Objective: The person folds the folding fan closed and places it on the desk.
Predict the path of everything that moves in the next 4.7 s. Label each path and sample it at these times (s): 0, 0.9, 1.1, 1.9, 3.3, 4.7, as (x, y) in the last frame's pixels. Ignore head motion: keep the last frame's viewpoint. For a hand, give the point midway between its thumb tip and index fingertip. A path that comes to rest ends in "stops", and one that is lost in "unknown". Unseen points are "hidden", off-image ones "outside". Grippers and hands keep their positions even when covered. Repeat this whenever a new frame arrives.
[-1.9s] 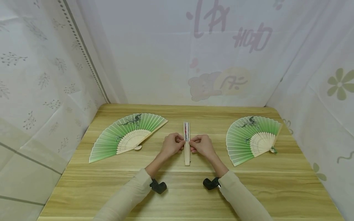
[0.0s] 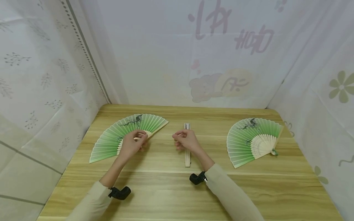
green folding fan with bamboo ribs: (128, 130) (128, 130) (128, 130) (129, 132) (130, 132) (135, 123)
left hand: (142, 136) (115, 144) (110, 147) (88, 158) (87, 158) (92, 151)
right hand: (169, 136) (153, 138) (151, 138) (144, 136) (143, 138) (149, 131)

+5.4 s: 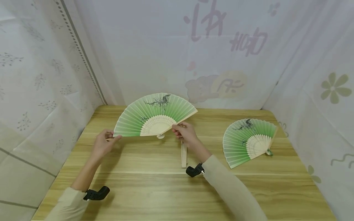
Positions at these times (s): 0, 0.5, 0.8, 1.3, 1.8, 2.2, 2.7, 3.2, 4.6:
green folding fan with bamboo ribs: (157, 115) (174, 113) (182, 113) (187, 113) stops
left hand: (112, 136) (130, 127) (137, 126) (143, 123) (145, 122) (145, 120) (145, 118) stops
right hand: (168, 127) (185, 127) (193, 128) (198, 129) (199, 130) (199, 129) (198, 129) stops

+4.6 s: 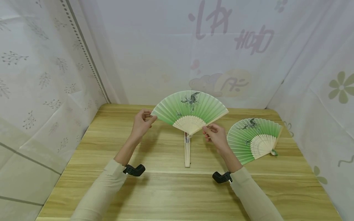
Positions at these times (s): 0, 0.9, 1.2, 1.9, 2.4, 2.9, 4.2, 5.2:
left hand: (150, 116) (150, 114) (151, 114) (152, 114) (152, 114) (153, 113) (156, 112) (158, 110)

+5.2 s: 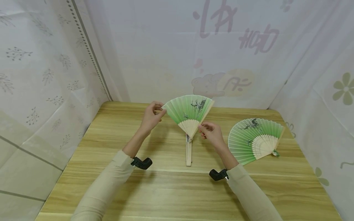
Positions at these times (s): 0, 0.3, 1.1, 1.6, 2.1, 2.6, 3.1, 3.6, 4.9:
left hand: (161, 109) (162, 107) (164, 106) (166, 106) (167, 105) (169, 105) (171, 104) (171, 103) (174, 101)

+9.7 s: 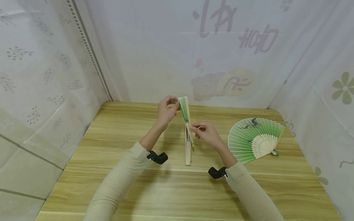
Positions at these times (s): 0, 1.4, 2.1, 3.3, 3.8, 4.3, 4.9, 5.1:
green folding fan with bamboo ribs: (187, 122) (186, 123) (184, 123) (185, 122) (183, 122) (179, 125) (176, 131) (174, 133)
left hand: (175, 102) (177, 108) (176, 107) (177, 111) (176, 121) (172, 126) (168, 132) (167, 135)
right hand: (186, 129) (184, 131) (182, 130) (182, 129) (181, 128) (178, 131) (173, 136) (172, 138)

